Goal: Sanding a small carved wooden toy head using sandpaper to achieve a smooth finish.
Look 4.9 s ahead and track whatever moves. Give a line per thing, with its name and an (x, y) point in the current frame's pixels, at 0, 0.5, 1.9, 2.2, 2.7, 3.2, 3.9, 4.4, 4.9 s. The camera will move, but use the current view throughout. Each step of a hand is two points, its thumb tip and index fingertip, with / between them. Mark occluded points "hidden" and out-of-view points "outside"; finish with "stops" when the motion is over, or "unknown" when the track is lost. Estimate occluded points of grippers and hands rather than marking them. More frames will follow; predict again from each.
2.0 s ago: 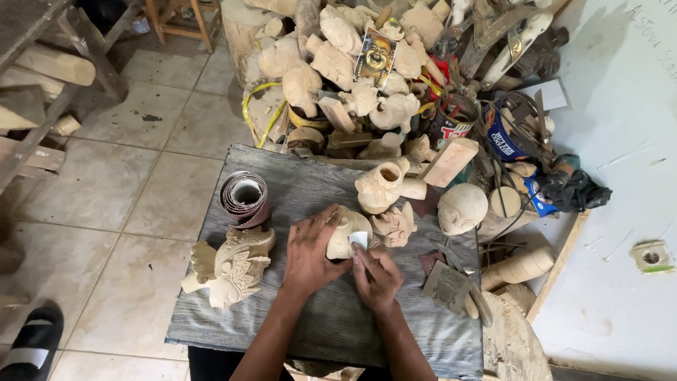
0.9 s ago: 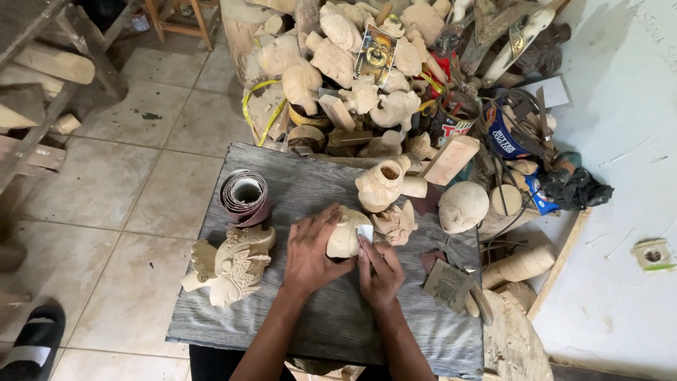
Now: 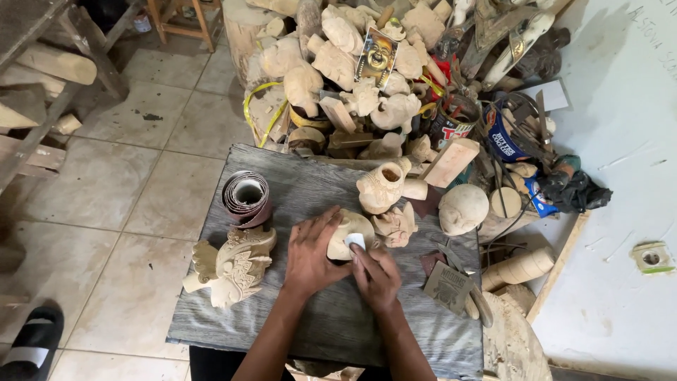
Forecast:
small white sandpaper piece: (357, 241) (362, 239) (380, 228) (373, 235) (382, 226) (379, 229) (381, 229) (369, 237) (370, 235)
left hand: (353, 259)/(343, 216) (353, 256)/(343, 215) (357, 258)/(340, 216) (357, 257)/(342, 217) (358, 259)/(341, 217) (358, 257)/(342, 215) (358, 258)/(342, 217) (353, 253)/(331, 209) (354, 253)/(326, 212)
right hand: (357, 255)/(356, 244) (362, 254)/(360, 242) (377, 244)/(377, 231) (372, 250)/(371, 238) (382, 241)/(381, 228) (376, 243)/(376, 232) (379, 244)/(378, 229) (359, 255)/(367, 239) (370, 251)/(371, 235)

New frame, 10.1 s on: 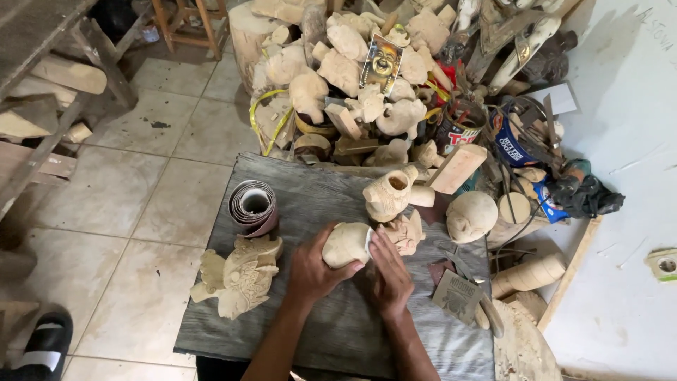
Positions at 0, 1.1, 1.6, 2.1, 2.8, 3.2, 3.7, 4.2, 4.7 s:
left hand: (360, 265)/(337, 224) (362, 266)/(339, 225) (360, 267)/(338, 225) (359, 266)/(338, 224) (364, 270)/(338, 224) (368, 277)/(342, 224) (371, 270)/(352, 235) (364, 269)/(348, 233) (365, 270)/(353, 235)
right hand: (367, 261)/(370, 247) (376, 251)/(367, 244) (367, 256)/(370, 249) (375, 248)/(378, 241) (370, 253)/(370, 244) (370, 256)/(374, 243) (367, 251)/(380, 240) (358, 270)/(367, 260) (365, 267)/(369, 255)

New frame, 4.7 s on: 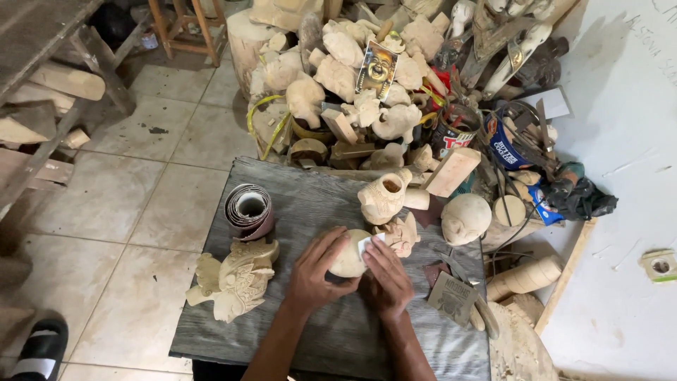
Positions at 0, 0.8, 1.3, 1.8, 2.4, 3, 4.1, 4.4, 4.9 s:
left hand: (359, 272)/(347, 237) (356, 270)/(344, 235) (355, 269)/(341, 230) (355, 267)/(335, 229) (351, 264)/(329, 224) (352, 265)/(330, 226) (355, 272)/(339, 231) stops
right hand: (359, 269)/(363, 257) (365, 261)/(367, 255) (379, 250)/(368, 245) (371, 255)/(371, 250) (359, 259)/(362, 255) (372, 253)/(367, 246) (380, 247)/(370, 240) (362, 264)/(357, 264) (368, 259)/(360, 256)

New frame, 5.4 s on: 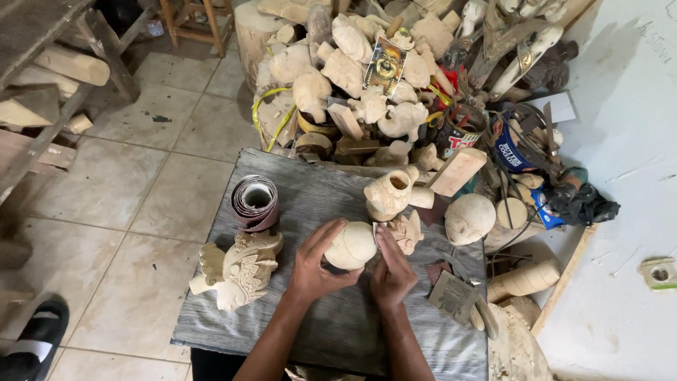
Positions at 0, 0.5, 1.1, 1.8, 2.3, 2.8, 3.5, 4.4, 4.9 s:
small white sandpaper piece: (376, 230) (375, 231) (372, 235) (365, 246) (360, 250) (360, 245) (362, 238) (365, 232) (366, 228)
left hand: (359, 265)/(341, 222) (359, 264)/(342, 221) (368, 270)/(344, 220) (365, 268)/(356, 232) stops
right hand: (383, 248)/(379, 238) (376, 249)/(377, 240) (371, 252)/(374, 244) (365, 258)/(360, 259) (357, 260)/(357, 261) (351, 262)/(356, 256) (355, 258)/(355, 252) (370, 244)/(361, 245) (379, 235)/(366, 235)

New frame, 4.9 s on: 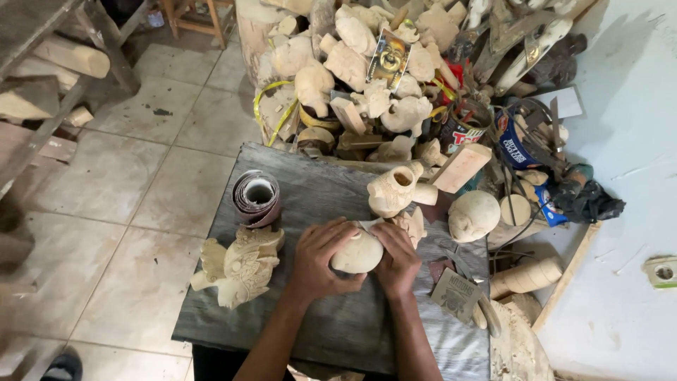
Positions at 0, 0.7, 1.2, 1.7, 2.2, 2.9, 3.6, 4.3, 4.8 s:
smooth carved wooden toy head: (357, 251) (353, 247) (349, 248) (345, 244) (348, 236) (344, 233) (348, 237) stops
small white sandpaper piece: (369, 225) (367, 246) (375, 239) (376, 243) (376, 229) (365, 243) (372, 233) stops
left hand: (363, 276)/(360, 231) (365, 267)/(357, 229) (360, 267)/(349, 225) (355, 263)/(338, 218) (362, 263)/(337, 213) (355, 249)/(333, 220) (352, 238)/(337, 214) (346, 230)/(334, 214) (342, 232)/(334, 217)
right hand: (382, 232)/(369, 232) (360, 266)/(365, 259) (378, 254)/(377, 248) (383, 254)/(378, 249) (382, 247)/(378, 236) (368, 249)/(368, 244) (381, 241)/(373, 232) (371, 244)/(365, 237) (371, 244)/(365, 237)

